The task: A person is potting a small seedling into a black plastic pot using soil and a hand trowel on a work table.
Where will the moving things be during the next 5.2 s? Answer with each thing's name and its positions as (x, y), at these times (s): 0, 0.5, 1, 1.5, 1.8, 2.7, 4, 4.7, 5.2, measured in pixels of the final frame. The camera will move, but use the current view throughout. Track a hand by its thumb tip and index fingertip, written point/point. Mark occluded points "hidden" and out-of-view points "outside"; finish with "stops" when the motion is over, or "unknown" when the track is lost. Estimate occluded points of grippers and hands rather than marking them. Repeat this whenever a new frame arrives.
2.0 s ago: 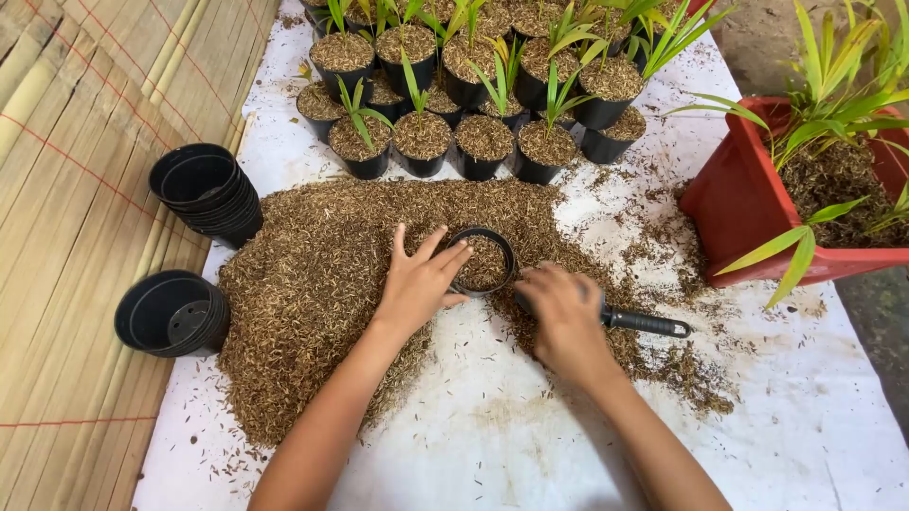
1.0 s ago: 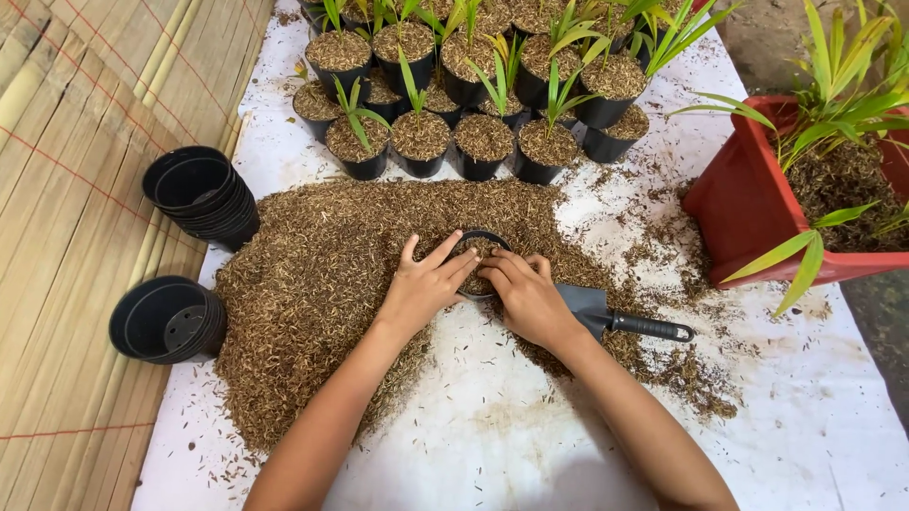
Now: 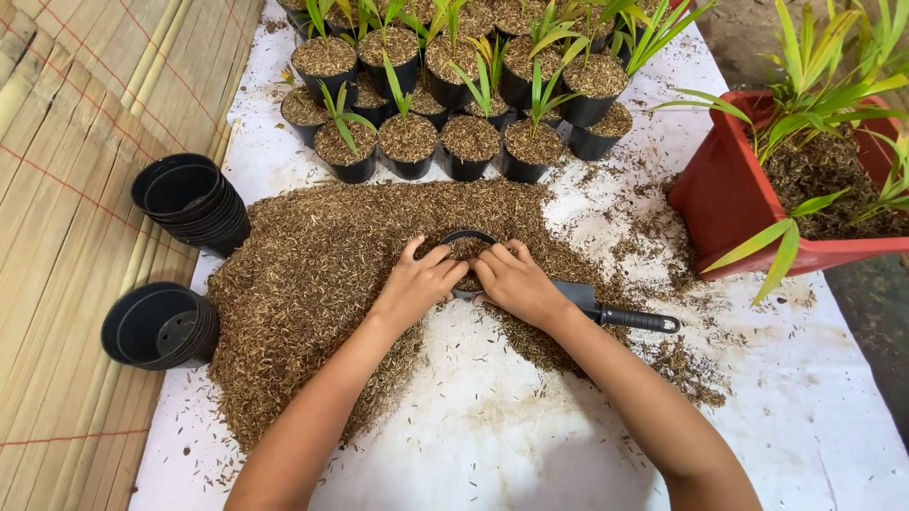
green seedling with long leaves: (790, 220) (790, 220) (790, 220) (790, 220) (790, 220) (790, 220) (790, 220) (792, 218) (874, 140)
left hand: (449, 298)/(464, 267) (450, 298)/(453, 275) (450, 292)/(453, 275) (448, 278)/(456, 279) (443, 276)/(451, 281) (455, 287)/(451, 280) (481, 306)/(458, 289) (457, 302)/(464, 289) (448, 291)/(462, 290)
right hand: (472, 305)/(483, 273) (473, 302)/(475, 276) (471, 300)/(478, 274) (469, 303)/(475, 281) (471, 301)/(478, 279) (480, 299)/(481, 278) (524, 292)/(514, 267) (812, 223)/(798, 209) (836, 182)/(827, 186)

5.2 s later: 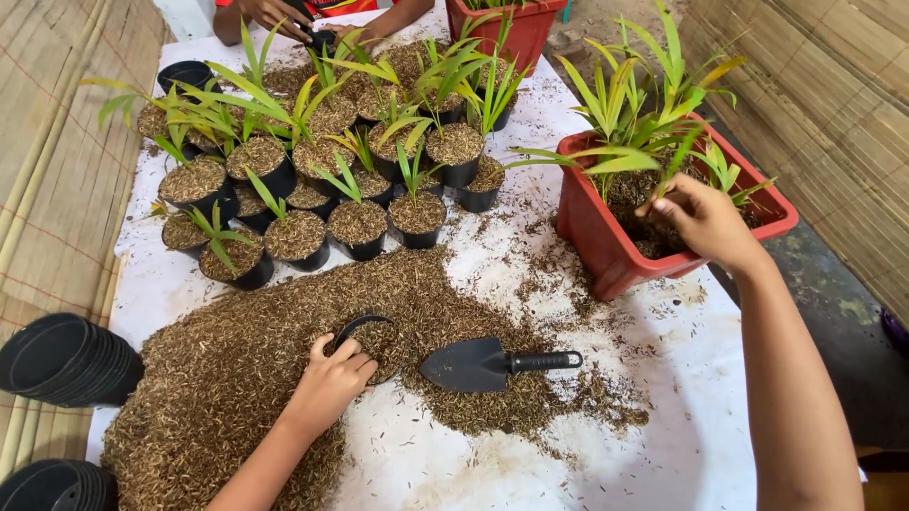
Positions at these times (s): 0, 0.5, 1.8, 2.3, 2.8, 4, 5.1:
small black plastic pot: (366, 349) (366, 349) (353, 358) (350, 358) (358, 355) (369, 351) (366, 351)
black hand trowel: (500, 363) (500, 363) (500, 363) (500, 363) (500, 363) (529, 369) (516, 342)
green seedling with long leaves: (656, 173) (736, 187) (351, 340) (356, 339) (353, 335) (362, 326) (360, 326)
left hand: (359, 379)/(372, 374) (361, 382)/(372, 374) (354, 361)/(350, 353) (357, 353)/(349, 348) (360, 348)/(351, 344) (374, 342)/(366, 339) (367, 341)/(361, 343)
right hand: (657, 203)/(651, 208) (686, 212)/(686, 213) (377, 351)/(377, 349) (375, 353)/(375, 335) (418, 364)/(383, 360) (555, 388)/(570, 371) (530, 372)/(536, 366)

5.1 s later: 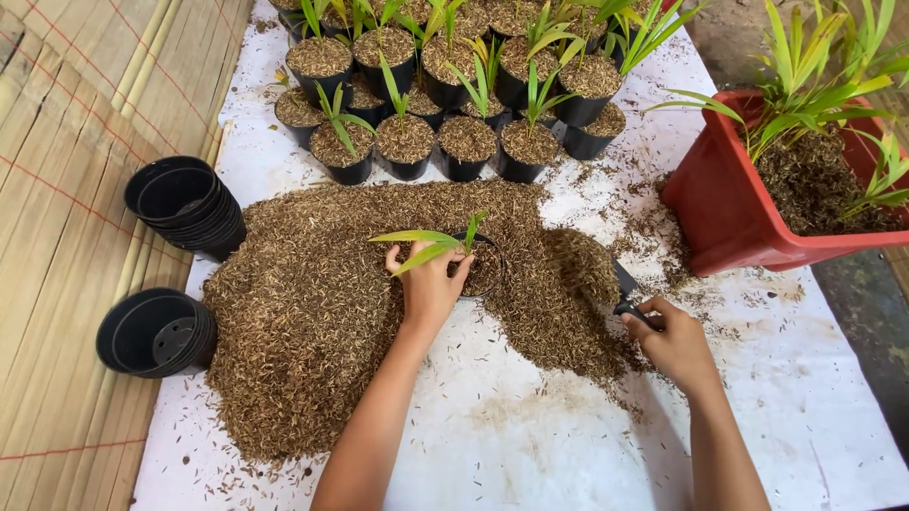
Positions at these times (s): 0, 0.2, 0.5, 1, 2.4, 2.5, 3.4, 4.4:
black hand trowel: (616, 291) (578, 281) (530, 258) (518, 254) (657, 425) (651, 418) (605, 328) (549, 315)
left hand: (468, 256)/(461, 257) (467, 257)/(461, 259) (464, 256)/(459, 257) (467, 258)/(461, 261) (472, 260)/(464, 262) (473, 261)/(464, 261) (461, 257)/(458, 246) (459, 285)/(451, 251)
right hand: (628, 322)/(631, 318) (593, 309)/(595, 305) (538, 295)/(547, 283) (539, 286)/(540, 271) (687, 425)/(681, 429) (682, 416)/(671, 417) (639, 338)/(626, 318) (586, 328)/(578, 317)

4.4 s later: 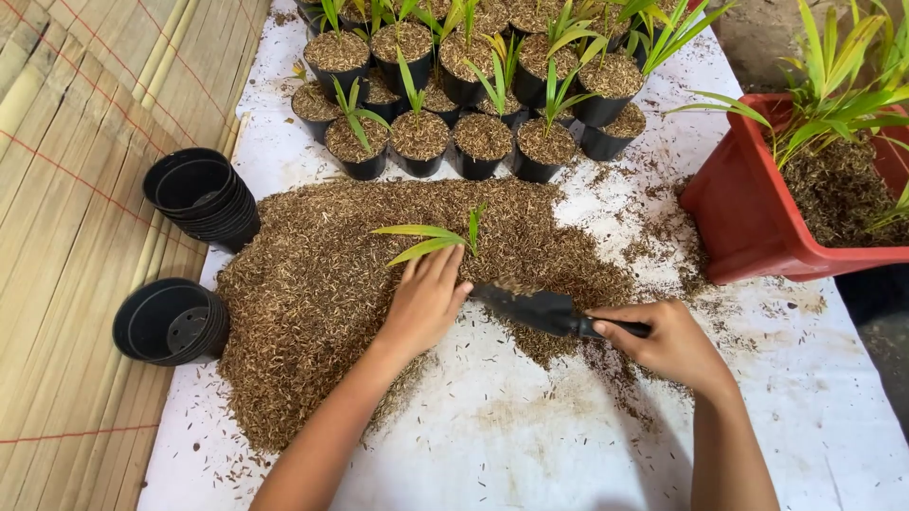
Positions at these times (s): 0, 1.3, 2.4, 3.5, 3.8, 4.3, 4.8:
black hand trowel: (560, 318) (615, 281) (530, 270) (528, 294) (533, 290) (526, 301) (532, 310)
green seedling with long leaves: (457, 238) (457, 238) (457, 238) (447, 255) (452, 255) (454, 270) (474, 281)
left hand: (470, 284)/(462, 249) (476, 303)/(486, 288) (509, 301)/(472, 242) (506, 307)/(453, 225) (500, 303)/(456, 229) (495, 302)/(465, 229) (500, 305)/(456, 229)
right hand: (597, 333)/(589, 320) (634, 315)/(631, 296) (543, 315)/(539, 295) (544, 350)/(539, 312) (548, 335)/(548, 308) (539, 358)/(535, 320) (542, 364)/(541, 331)

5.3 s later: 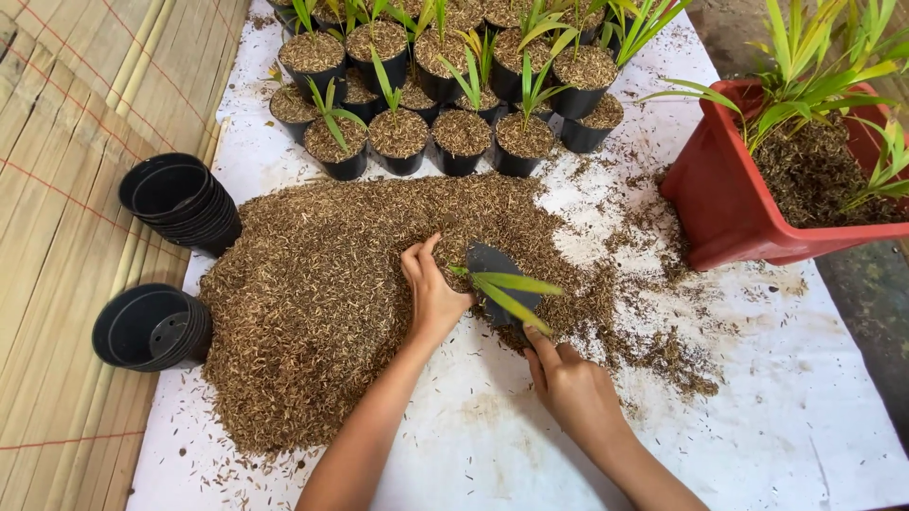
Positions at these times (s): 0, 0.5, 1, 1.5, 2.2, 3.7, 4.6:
black hand trowel: (514, 307) (520, 302) (518, 301) (512, 307) (519, 307) (478, 301) (460, 296)
green seedling with long leaves: (480, 278) (490, 263) (498, 253) (499, 235) (476, 213) (472, 207) (473, 205)
left hand: (469, 294)/(435, 235) (482, 287)/(430, 236) (482, 289)/(424, 234) (474, 293)/(421, 231) (479, 284)/(421, 244) (465, 298)/(417, 251) (474, 286)/(447, 255)
right hand: (530, 356)/(531, 328) (538, 351)/(536, 322) (531, 351)/(533, 324) (521, 361)/(526, 326) (532, 360)/(535, 328) (502, 349)/(497, 319) (482, 341)/(476, 324)

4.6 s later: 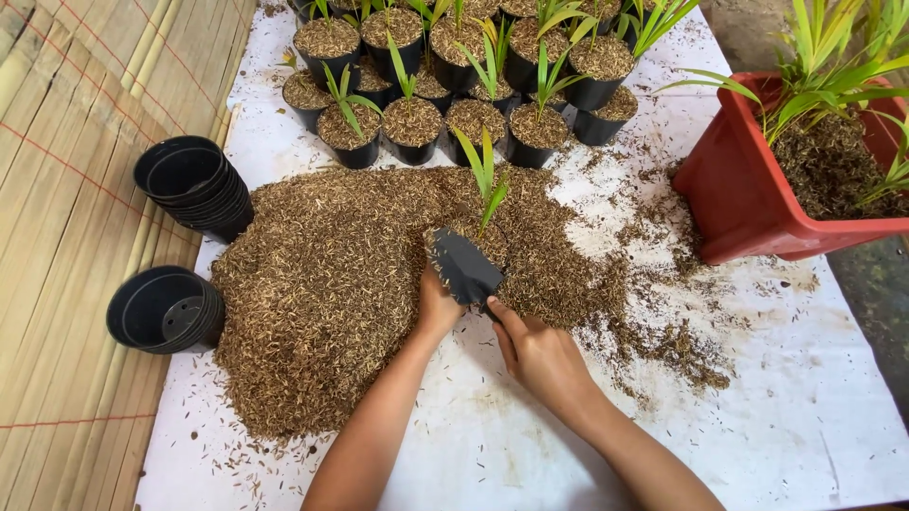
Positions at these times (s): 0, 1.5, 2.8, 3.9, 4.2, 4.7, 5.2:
black hand trowel: (479, 284) (633, 285) stops
green seedling with long leaves: (487, 196) (484, 197) (480, 198) (447, 227) (465, 211) stops
left hand: (486, 277)/(459, 246) (448, 259)/(436, 225) (494, 282)/(439, 224) (485, 296)/(458, 246) (483, 289)/(463, 245) (483, 288)/(463, 244) (469, 286)/(474, 267)
right hand: (498, 330)/(492, 313) (641, 324)/(644, 301) (470, 239)/(477, 233) (468, 259)/(465, 238) (500, 263)/(485, 228) (505, 288)/(483, 247) (512, 297)/(480, 255)

